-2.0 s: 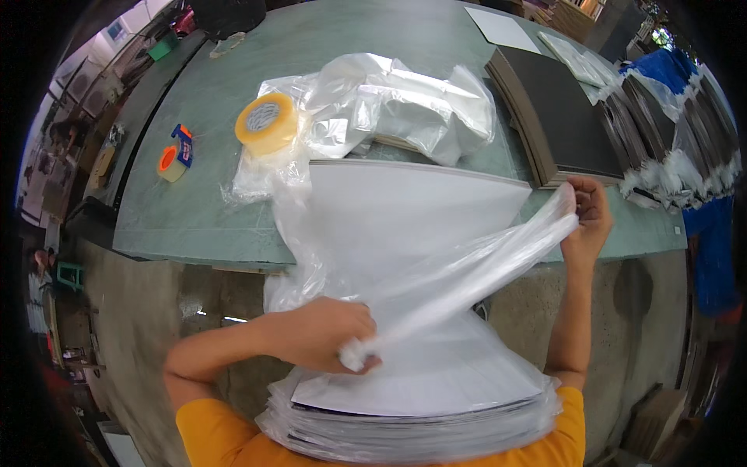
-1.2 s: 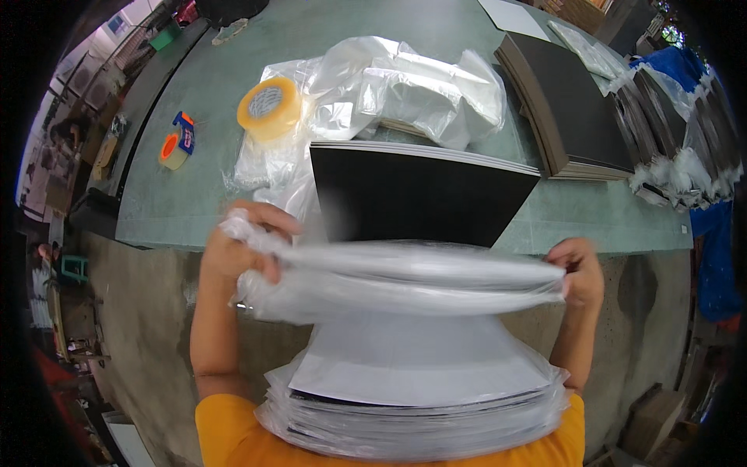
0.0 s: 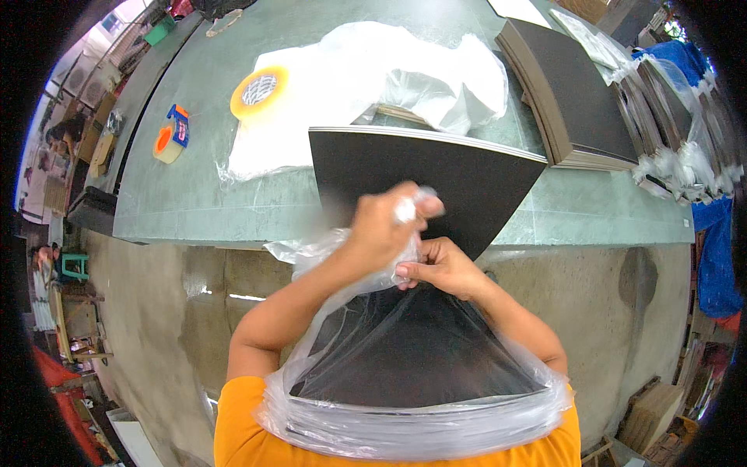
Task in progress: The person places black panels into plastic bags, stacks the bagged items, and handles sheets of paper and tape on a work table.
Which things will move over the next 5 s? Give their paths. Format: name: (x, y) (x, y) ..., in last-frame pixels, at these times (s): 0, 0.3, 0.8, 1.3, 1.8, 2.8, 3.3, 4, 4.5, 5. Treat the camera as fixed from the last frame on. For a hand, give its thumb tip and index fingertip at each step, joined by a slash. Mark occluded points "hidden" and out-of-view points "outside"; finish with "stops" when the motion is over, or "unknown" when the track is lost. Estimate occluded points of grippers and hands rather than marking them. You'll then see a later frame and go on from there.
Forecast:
bunch of clear plastic bags: (350, 257) (334, 279) (349, 276) (345, 277) (348, 289) (317, 237) (288, 233) (300, 254) (286, 242) (292, 275)
black and white panel: (438, 181) (438, 181) (438, 181) (438, 181) (438, 181) (438, 181) (438, 181) (418, 228) (417, 325) (401, 331)
clear plastic bag: hidden (399, 288) (440, 272) (415, 244) (437, 257) (429, 261) (439, 261) (423, 206) (416, 325) (398, 326)
left hand: (427, 206)/(421, 210) (370, 223)/(366, 218) (389, 220)/(379, 224) (380, 211)/(373, 214) (357, 249)/(347, 250) (396, 206)/(396, 223) (330, 307)/(340, 293) (281, 192)/(315, 142) (321, 291)/(333, 283) (350, 365)/(366, 353)
right hand: (403, 275)/(399, 278) (434, 287)/(425, 283) (492, 237)/(470, 215) (458, 332)/(438, 278) (466, 268)/(468, 276) (447, 294)/(435, 307) (490, 297)/(503, 283) (557, 228)/(546, 181) (490, 296)/(478, 285) (493, 378)/(440, 361)

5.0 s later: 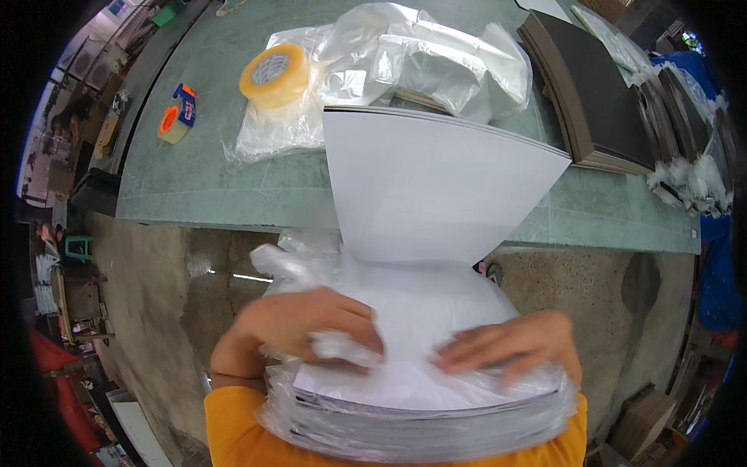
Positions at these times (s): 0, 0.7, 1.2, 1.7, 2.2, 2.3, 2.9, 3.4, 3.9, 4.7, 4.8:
bunch of clear plastic bags: (298, 266) (366, 268) (370, 270) (329, 301) (291, 248) (318, 260) (343, 295) (298, 264) (297, 249) (295, 296) (291, 271)
black and white panel: (414, 333) (439, 370) (439, 370) (439, 370) (439, 370) (439, 370) (439, 370) (439, 370) (439, 370) hidden hidden
black and white panel: (432, 187) (432, 187) (432, 187) (432, 187) (432, 187) (432, 187) (432, 187) (432, 187) (431, 217) (419, 328) (419, 330)
clear plastic bag: (414, 333) (441, 373) (441, 373) (441, 373) (441, 373) (441, 373) (441, 373) (441, 373) (441, 373) hidden hidden
clear plastic bag: hidden (430, 258) (447, 262) (417, 258) (431, 245) (516, 265) (478, 303) (500, 255) (438, 199) (418, 329) (419, 332)
left hand: (357, 364)/(374, 352) (428, 187)/(417, 194) (428, 192)/(413, 192) (396, 251)/(390, 243) (417, 213)/(408, 199) (457, 304)/(458, 284) (396, 293)/(422, 286) (362, 297)/(350, 290) (279, 186)/(316, 130) (348, 267)/(346, 250) (381, 366)/(395, 347)
right hand: (504, 383)/(450, 362) (449, 285)/(440, 261) (469, 241)/(462, 241) (457, 229)/(456, 243) (480, 271)/(483, 251) (517, 264)/(527, 226) (505, 346)/(473, 340) (599, 205)/(601, 185) (569, 236)/(573, 189) (527, 305)/(503, 295) (504, 397)/(448, 374)

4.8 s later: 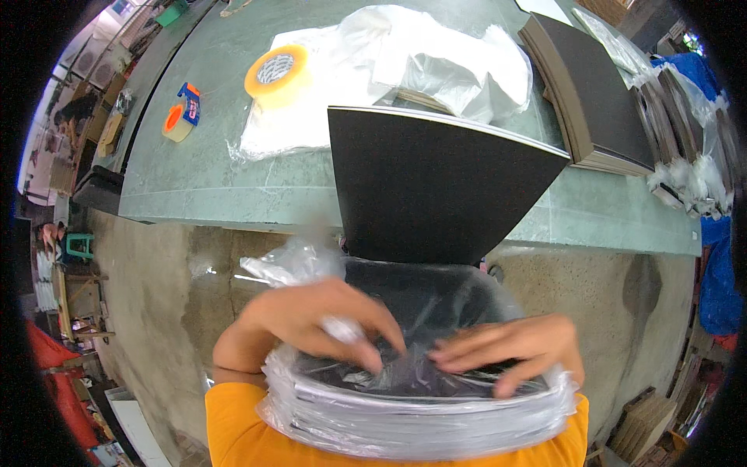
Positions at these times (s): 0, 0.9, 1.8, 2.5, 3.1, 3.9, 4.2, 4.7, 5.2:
bunch of clear plastic bags: (294, 266) (411, 206) (387, 226) (287, 225) (283, 223) (365, 257) (300, 203) (348, 253) (320, 224)
black and white panel: (420, 327) (445, 359) stops
clear plastic bag: (420, 327) (445, 359) stops
clear plastic bag: hidden (449, 304) (463, 225) (473, 242) (461, 259) (487, 269) (458, 266) (458, 222) (475, 242)
left hand: (382, 361)/(396, 343) (424, 198)/(415, 166) (423, 202)/(409, 181) (255, 168)/(263, 168) (297, 162)/(280, 157) (449, 244)/(432, 230) (322, 155)/(316, 151) (377, 205)/(358, 189) (457, 286)/(458, 273)
right hand: (505, 394)/(449, 370) (466, 282)/(458, 256) (492, 272)/(495, 250) (567, 243)/(550, 243) (540, 236)/(529, 233) (519, 229)/(494, 242) (515, 247)/(508, 232) (567, 239)/(532, 250) (493, 283)/(493, 237)

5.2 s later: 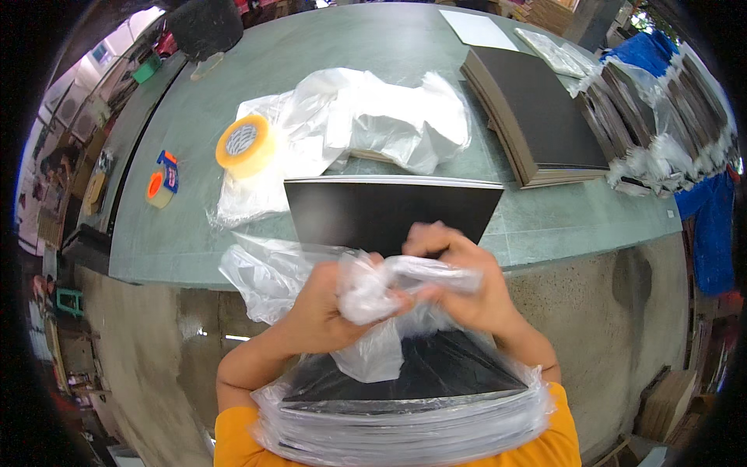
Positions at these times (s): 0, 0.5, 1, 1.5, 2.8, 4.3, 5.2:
bunch of clear plastic bags: (286, 280) (278, 350) (284, 298) (309, 296) (361, 269) (339, 306) (252, 286)
black and white panel: (391, 216) (391, 216) (391, 216) (384, 274) (404, 369) stops
clear plastic bag: (409, 280) (377, 336) (368, 252) (382, 262) (404, 370) stops
clear plastic bag: hidden hidden hidden hidden hidden (391, 280) (350, 261)
left hand: (402, 317)/(402, 307) (334, 354)/(346, 345) (249, 232)/(241, 206) (277, 259)/(275, 219) (382, 217)/(374, 233) (381, 292)/(375, 282) (270, 226)/(260, 217)
right hand: (430, 311)/(430, 273) (432, 378)/(438, 362) (500, 263)/(492, 238) (525, 273)/(528, 247) (388, 312)/(384, 302) (391, 307)/(384, 276) (429, 280)/(427, 277)

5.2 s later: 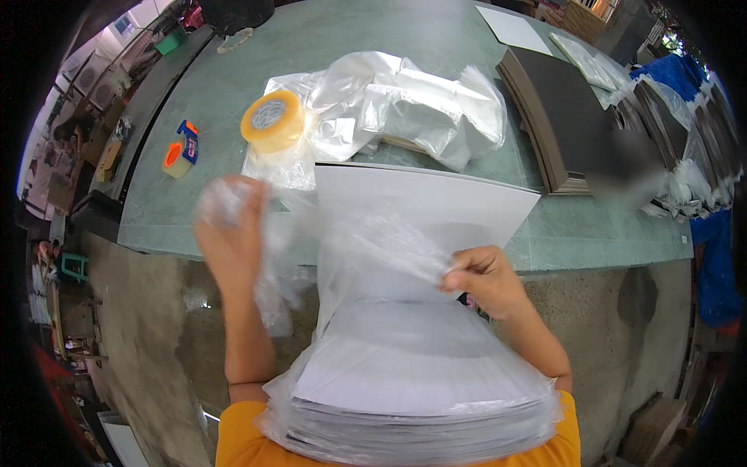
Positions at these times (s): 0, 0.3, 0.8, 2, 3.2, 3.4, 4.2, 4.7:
bunch of clear plastic bags: (268, 269) (276, 290) (296, 304) (277, 331) (379, 290) (369, 295) (298, 274) (347, 299)
black and white panel: (420, 216) (420, 216) (420, 216) (420, 301) (416, 363) stops
clear plastic bag: (379, 251) (424, 241) (409, 311) (418, 303) (416, 363) stops
clear plastic bag: hidden hidden hidden hidden hidden hidden (385, 245) (398, 255)
left hand: (293, 207)/(282, 197) (411, 278)/(406, 281) (303, 316)/(335, 281) (293, 299)/(308, 265) (423, 226)/(420, 208) (411, 232)/(401, 202) (262, 229)/(261, 222) (395, 291)/(388, 275)
right hand: (455, 276)/(453, 273) (412, 276)/(409, 248) (436, 358)/(436, 349) (541, 294)/(532, 276) (401, 294)/(403, 288) (422, 315)/(416, 303) (454, 270)/(451, 274) (427, 264)/(425, 279)

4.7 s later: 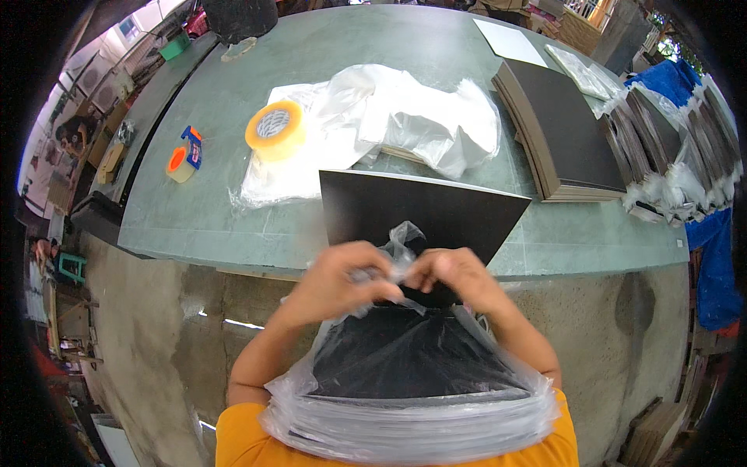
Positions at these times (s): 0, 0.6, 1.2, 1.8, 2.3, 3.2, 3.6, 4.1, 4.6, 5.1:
bunch of clear plastic bags: (350, 298) (352, 301) (304, 282) (362, 302) (286, 280) (300, 298) (283, 303) (284, 293) (277, 300) (435, 253)
black and white panel: (420, 216) (420, 216) (420, 216) (420, 216) (420, 216) (409, 271) (423, 275) (409, 321) (415, 360) (420, 365)
clear plastic bag: (399, 257) (421, 259) (387, 233) (406, 296) (418, 280) (416, 253) (421, 268) (409, 321) (415, 360) (420, 365)
left hand: (396, 291)/(390, 276) (395, 257)/(390, 262) (249, 187)/(242, 187) (397, 248)/(413, 254) (348, 301)/(338, 292) (284, 247)/(317, 207) (289, 268)/(295, 234) (335, 306)/(336, 307) (383, 323)/(382, 320) (437, 254)/(406, 178)
right hand: (427, 265)/(424, 281) (450, 246)/(436, 260) (479, 263)/(477, 275) (415, 387)/(387, 372) (478, 317)/(483, 293) (543, 270)/(536, 239) (539, 265)/(540, 240) (454, 313)/(454, 309) (425, 331)/(423, 320) (434, 267)/(433, 231)

